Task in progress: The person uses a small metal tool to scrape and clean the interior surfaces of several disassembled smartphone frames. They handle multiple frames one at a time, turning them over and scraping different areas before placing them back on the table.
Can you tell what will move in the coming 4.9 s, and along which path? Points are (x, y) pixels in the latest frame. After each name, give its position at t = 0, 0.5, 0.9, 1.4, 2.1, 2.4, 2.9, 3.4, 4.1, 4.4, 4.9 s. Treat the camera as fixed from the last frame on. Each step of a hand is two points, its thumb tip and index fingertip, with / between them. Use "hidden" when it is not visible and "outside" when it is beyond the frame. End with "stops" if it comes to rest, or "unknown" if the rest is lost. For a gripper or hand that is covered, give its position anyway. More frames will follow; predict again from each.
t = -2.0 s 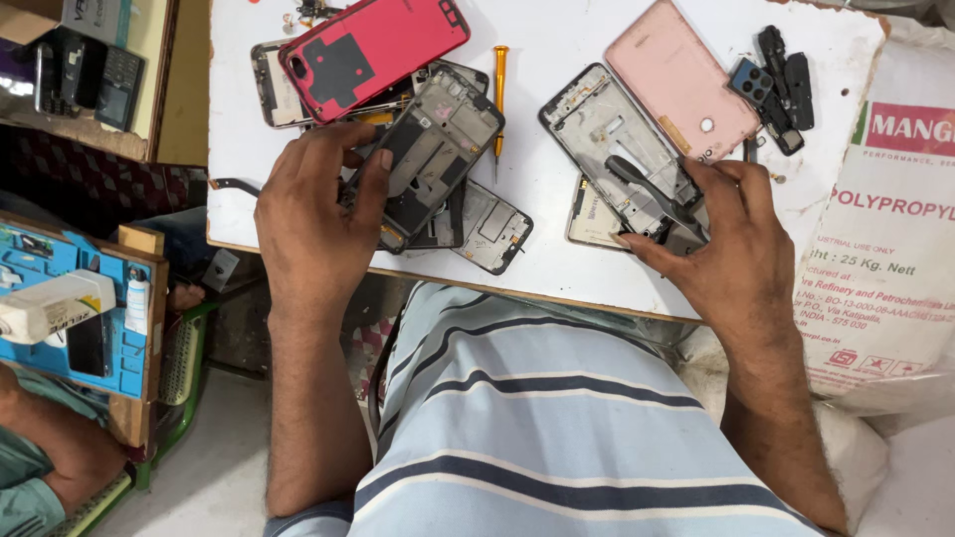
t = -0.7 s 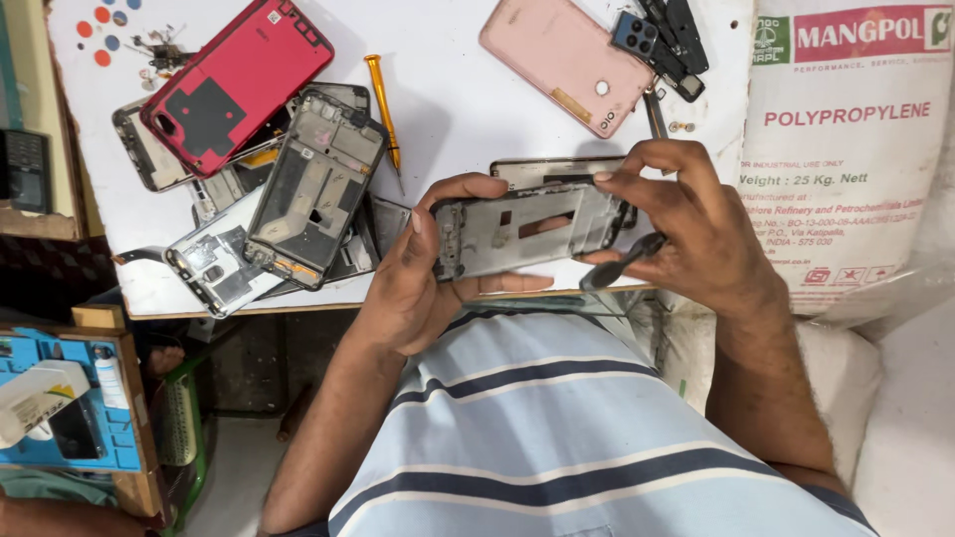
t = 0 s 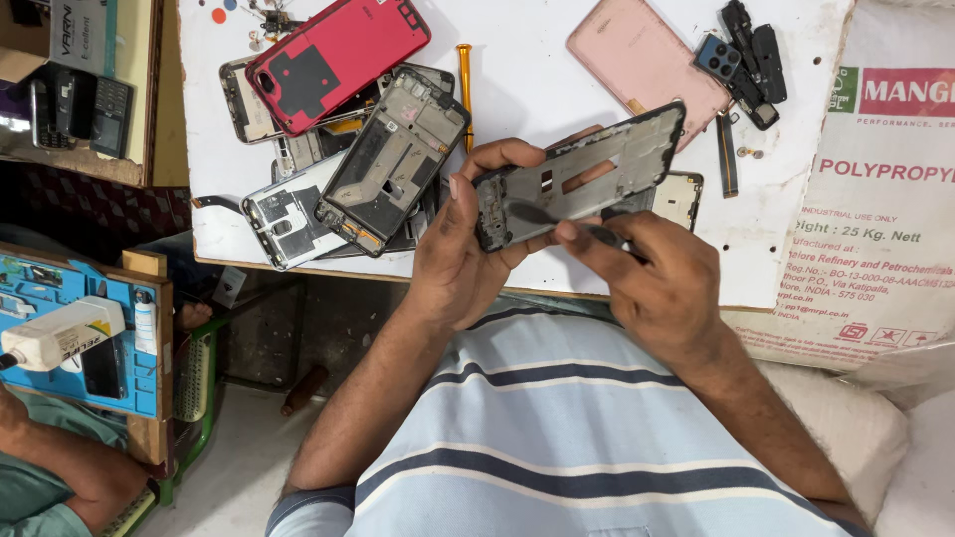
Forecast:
grey metal phone midframe with rectangular cutouts: (579, 176) (575, 151) (579, 156) (579, 157) (546, 155) (547, 156) (537, 141) (554, 147) (554, 141) (567, 156) (557, 169)
small black cleaning brush tool: (594, 234) (581, 255) (605, 245) (565, 235) (551, 258) (551, 266) (583, 298) (588, 285) (667, 195) (705, 193) (601, 203)
left hand: (451, 173)/(530, 157) (415, 183)/(500, 169) (433, 183)/(510, 161) (438, 175)/(518, 153) (405, 197)/(480, 166) (412, 192)/(488, 169) (388, 181)/(468, 164) (394, 184)/(478, 174) (416, 231)/(469, 188) (413, 223)/(477, 188) (428, 204)/(496, 146)
right hand: (597, 241)/(562, 228) (599, 267)/(547, 255) (622, 261)/(573, 230) (583, 250)/(537, 229) (585, 269)/(517, 258) (572, 272)/(518, 259) (605, 304)/(550, 297) (608, 298)/(552, 281) (677, 228)/(649, 177) (707, 224)/(692, 203) (604, 238)/(582, 221)

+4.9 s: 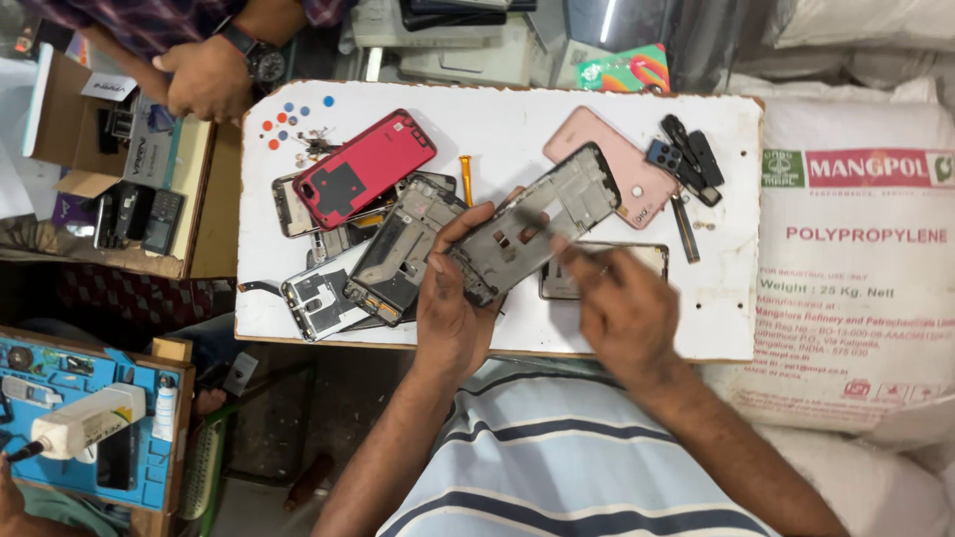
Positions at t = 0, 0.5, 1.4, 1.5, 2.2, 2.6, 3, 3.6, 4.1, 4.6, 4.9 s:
grey metal phone midframe with rectangular cutouts: (534, 225) (541, 231) (526, 248) (524, 247) (519, 259) (531, 235) (501, 242) (516, 244) (531, 248) (520, 267) (520, 262)
small black cleaning brush tool: (576, 252) (566, 263) (556, 282) (617, 249) (617, 249) (637, 227) (622, 224) (629, 235) (585, 287) (591, 291) (575, 290)
left hand: (430, 256)/(484, 210) (438, 264)/(501, 213) (428, 275)/(502, 234) (431, 280)/(498, 236) (427, 292)/(499, 243) (451, 282)/(509, 254) (409, 267)/(488, 223) (414, 261)/(468, 238) (432, 263)/(473, 247) (423, 279)/(495, 249) (421, 277)/(494, 240)
right hand: (582, 281)/(560, 267) (596, 288)/(553, 248) (604, 293)/(567, 270) (625, 275)/(593, 239) (631, 278)/(610, 260) (640, 252)/(620, 230) (618, 236)/(599, 239) (634, 271)/(600, 236) (615, 277)/(606, 283) (602, 299)/(581, 287) (593, 300)/(555, 290)

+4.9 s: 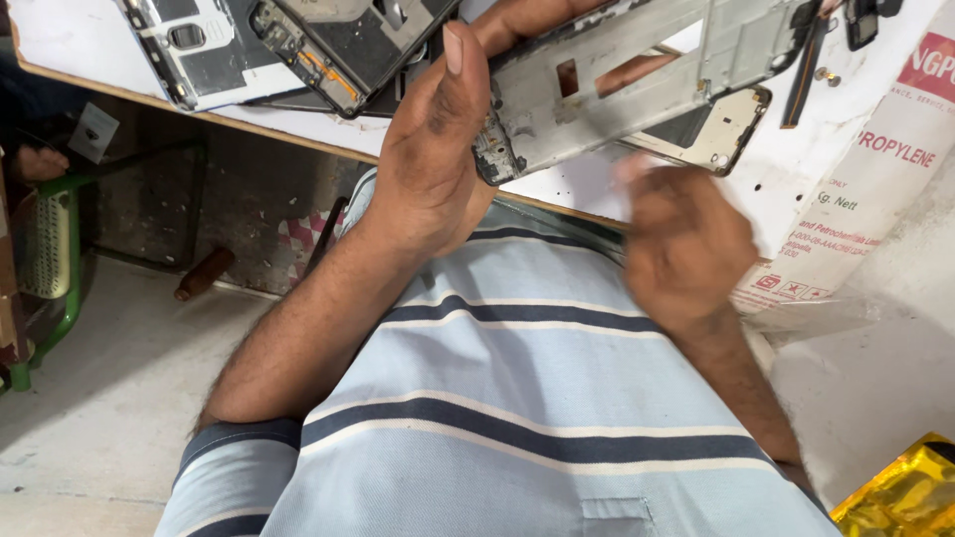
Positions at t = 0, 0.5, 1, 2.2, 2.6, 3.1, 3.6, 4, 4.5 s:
grey metal phone midframe with rectangular cutouts: (634, 75) (650, 48) (687, 39) outside (662, 51) (648, 63) (650, 25) (641, 15) (626, 9)
small black cleaning brush tool: (645, 167) (612, 172) (601, 166) (774, 130) (770, 112) (588, 168) (591, 165) (576, 174) (674, 138)
left hand: (445, 47)/(573, 32) (484, 78)/(599, 8) (472, 38)/outside (496, 28)/outside (498, 43)/(586, 23) (493, 38)/(575, 17) (474, 15)/outside (445, 4)/outside outside
right hand: (654, 188)/(625, 158) (627, 186)/(592, 158) (620, 201)/(588, 163) (784, 142)/(762, 108) (766, 138)/(769, 77) (632, 180)/(600, 141) (602, 177)/(578, 132) (587, 204)/(555, 164) (687, 154)/(665, 107)

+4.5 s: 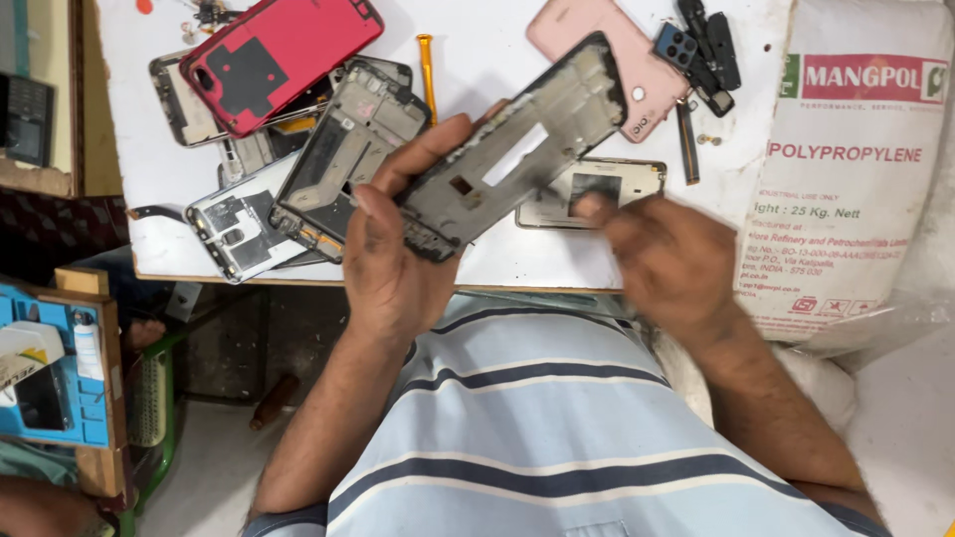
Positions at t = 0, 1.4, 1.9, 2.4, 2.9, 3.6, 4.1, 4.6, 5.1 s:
grey metal phone midframe with rectangular cutouts: (513, 152) (507, 141) (514, 175) (505, 187) (524, 178) (507, 202) (479, 178) (509, 204) (499, 195)
small black cleaning brush tool: (600, 210) (546, 256) (595, 187) (682, 158) (671, 145) (663, 182) (602, 223) (602, 239) (632, 190)
left hand: (359, 196)/(457, 140) (370, 205)/(454, 129) (381, 214)/(466, 144) (363, 209)/(448, 157) (372, 207)/(444, 181) (349, 207)/(438, 163) (324, 197)/(429, 151) (368, 204)/(453, 171) (371, 214)/(458, 164)
right hand: (619, 217)/(582, 193) (585, 256)/(541, 240) (614, 213)/(590, 184) (693, 184)/(682, 138) (685, 181)/(658, 155) (672, 189)/(651, 162) (624, 226)/(587, 204) (609, 251)/(585, 232) (639, 226)/(616, 195)

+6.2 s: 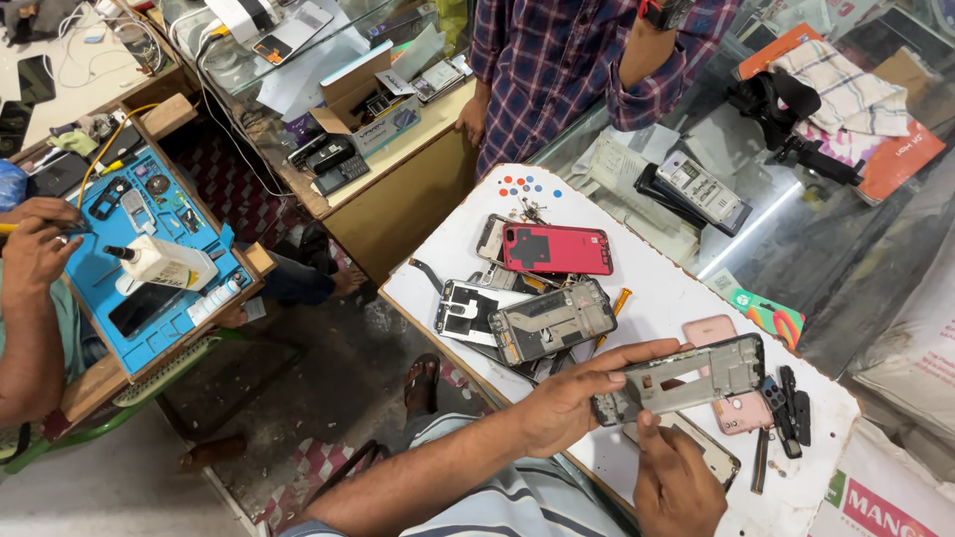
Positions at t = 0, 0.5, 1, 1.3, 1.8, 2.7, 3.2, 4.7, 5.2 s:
grey metal phone midframe with rectangular cutouts: (679, 379) (679, 379) (671, 377) (664, 329) (652, 323) (629, 301) (610, 319) (640, 341) (642, 344)
small black cleaning brush tool: (652, 434) (673, 428) (652, 453) (682, 424) (653, 442) (688, 421) (644, 427) (712, 437) (672, 436)
left hand: (623, 381)/(671, 353) (603, 377)/(634, 363) (622, 359)/(644, 371) (636, 366)/(678, 309) (611, 328)/(693, 306) (563, 289)/(672, 279) (550, 310)/(645, 292) (615, 316)/(683, 334) (613, 315)/(684, 334)
right hand: (653, 443)/(649, 410) (669, 445)/(668, 409) (654, 471)/(634, 433) (680, 456)/(678, 415) (655, 454)/(646, 421) (680, 435)/(676, 414) (647, 441)/(647, 423) (714, 455)/(706, 422) (703, 453)/(692, 428)

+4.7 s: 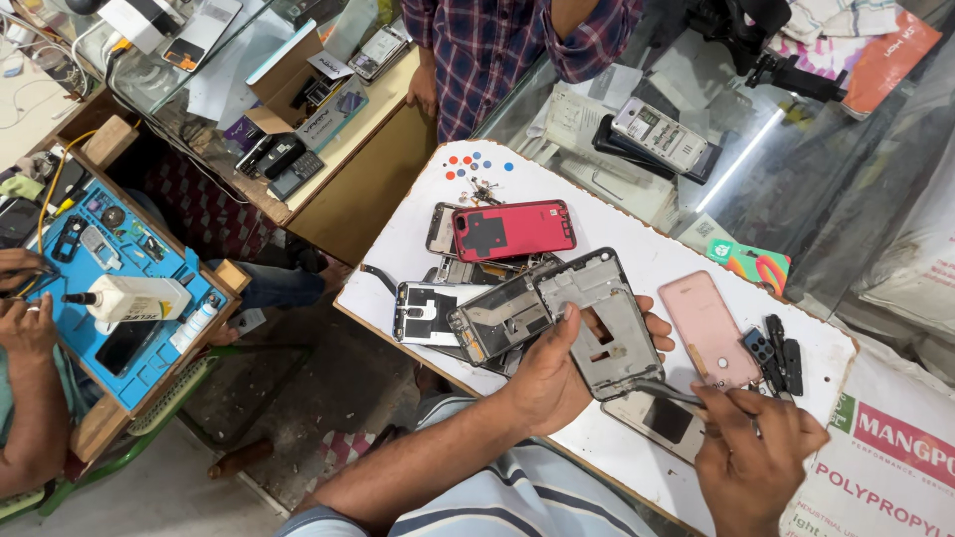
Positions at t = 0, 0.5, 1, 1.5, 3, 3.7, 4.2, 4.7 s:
grey metal phone midframe with rectangular cutouts: (598, 324) (602, 326) (595, 325) (585, 324) (578, 327) (585, 330) (578, 334) (582, 338)
small black cleaning brush tool: (697, 401) (657, 405) (704, 398) (664, 397) (690, 401) (657, 414) (676, 398) (664, 407)
left hand: (565, 305)/(647, 306) (563, 304)/(647, 306) (559, 304)/(640, 302) (546, 308)/(631, 299) (595, 336)/(621, 302) (601, 336)/(627, 304) (592, 337)/(618, 304) (598, 344)/(624, 313)
right hand: (702, 417)/(688, 388) (692, 416)/(676, 395) (708, 410)/(694, 380) (689, 419)/(672, 386) (684, 416)/(680, 384) (676, 425)/(662, 397) (675, 421)/(666, 394) (662, 417)/(657, 388)

